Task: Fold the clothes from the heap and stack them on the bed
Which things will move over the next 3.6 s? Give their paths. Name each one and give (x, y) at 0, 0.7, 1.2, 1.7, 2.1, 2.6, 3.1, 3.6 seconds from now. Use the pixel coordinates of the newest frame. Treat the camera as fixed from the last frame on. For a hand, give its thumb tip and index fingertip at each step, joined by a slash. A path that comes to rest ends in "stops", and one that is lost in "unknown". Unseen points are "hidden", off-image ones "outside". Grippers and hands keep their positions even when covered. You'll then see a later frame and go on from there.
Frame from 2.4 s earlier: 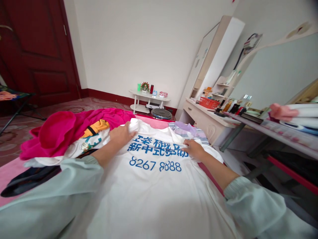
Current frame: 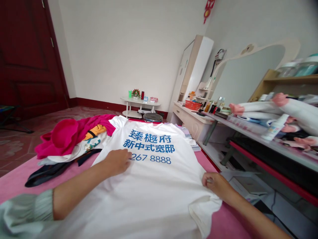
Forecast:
right hand: (209, 185)/(205, 185) (190, 136)/(188, 134) (181, 131)/(180, 131) (161, 129)/(161, 128) (153, 131)/(155, 128) (151, 146)/(149, 140) (177, 180)/(171, 167) (223, 236)/(210, 214)

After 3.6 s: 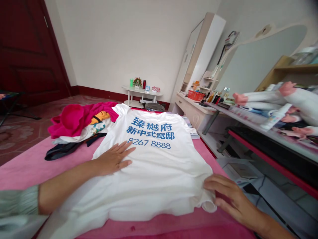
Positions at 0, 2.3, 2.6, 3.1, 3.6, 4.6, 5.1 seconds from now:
white T-shirt with blue print: (148, 157) (145, 160) (146, 158) (137, 150) (132, 151) (158, 153) (158, 151)
left hand: (131, 161)/(136, 149) (55, 198)/(44, 204) (86, 170)/(81, 172) (76, 189)/(79, 185) (76, 187)/(102, 163) (151, 151)/(152, 148) (149, 146)/(149, 138)
right hand: (211, 202)/(202, 187) (134, 171)/(135, 167) (130, 160)/(129, 158) (114, 119)/(110, 112) (118, 110)/(119, 108) (154, 122)/(154, 120) (152, 119)/(152, 117)

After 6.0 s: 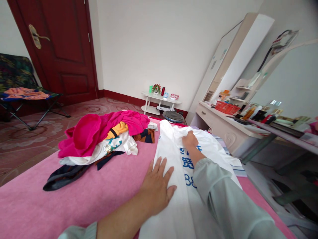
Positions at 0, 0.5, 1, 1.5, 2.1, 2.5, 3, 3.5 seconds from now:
white T-shirt with blue print: (184, 186) (184, 185) (181, 186) (186, 197) (197, 231) outside outside (191, 204)
right hand: (187, 138)/(189, 134) (190, 132)/(190, 128) (168, 134)/(173, 131) (179, 144)/(180, 138) (195, 196)/(189, 178) unknown

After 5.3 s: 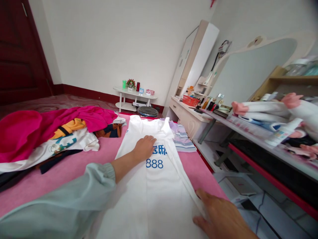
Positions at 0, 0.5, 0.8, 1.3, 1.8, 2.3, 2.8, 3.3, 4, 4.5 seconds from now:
white T-shirt with blue print: (150, 178) (150, 176) (146, 176) (146, 173) (145, 170) (147, 173) (146, 175) (146, 173) (143, 172) (143, 172)
left hand: (153, 147)/(156, 141) (156, 136)/(155, 137) (149, 129)/(150, 130) (142, 138)/(142, 134) (135, 135)/(136, 135) (135, 138)/(137, 136) (131, 133)/(134, 132) (143, 139)/(144, 139) (132, 127)/(131, 122) (134, 129)/(137, 126)

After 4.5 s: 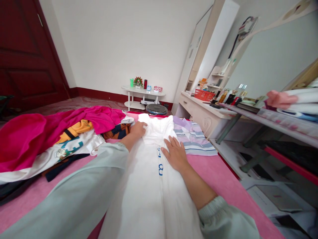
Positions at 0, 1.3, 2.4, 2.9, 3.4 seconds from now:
white T-shirt with blue print: (155, 178) (154, 197) (150, 203) (154, 209) (155, 224)
left hand: (144, 129)/(146, 126) (143, 181)/(147, 163) (156, 197)/(157, 170) (156, 199)/(158, 173) outside/(155, 216)
right hand: (163, 147)/(165, 140) (163, 157)/(165, 147) (162, 171)/(159, 168) (157, 226)/(159, 187) outside

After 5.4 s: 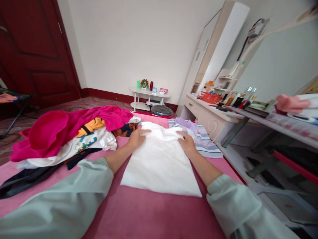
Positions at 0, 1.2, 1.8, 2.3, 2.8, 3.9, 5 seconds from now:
white T-shirt with blue print: (161, 161) (159, 154) (161, 154) (159, 154) stops
left hand: (144, 136)/(149, 130) (146, 148)/(145, 141) (158, 161)/(158, 150) (155, 163)/(156, 151) (140, 154)/(136, 141) (136, 150)/(134, 141) (140, 152)/(137, 145)
right hand: (180, 139)/(178, 131) (173, 146)/(177, 138) (162, 155)/(164, 146) (164, 156)/(164, 148) (178, 152)/(174, 146) (168, 128)/(165, 125) (150, 134)/(153, 135)

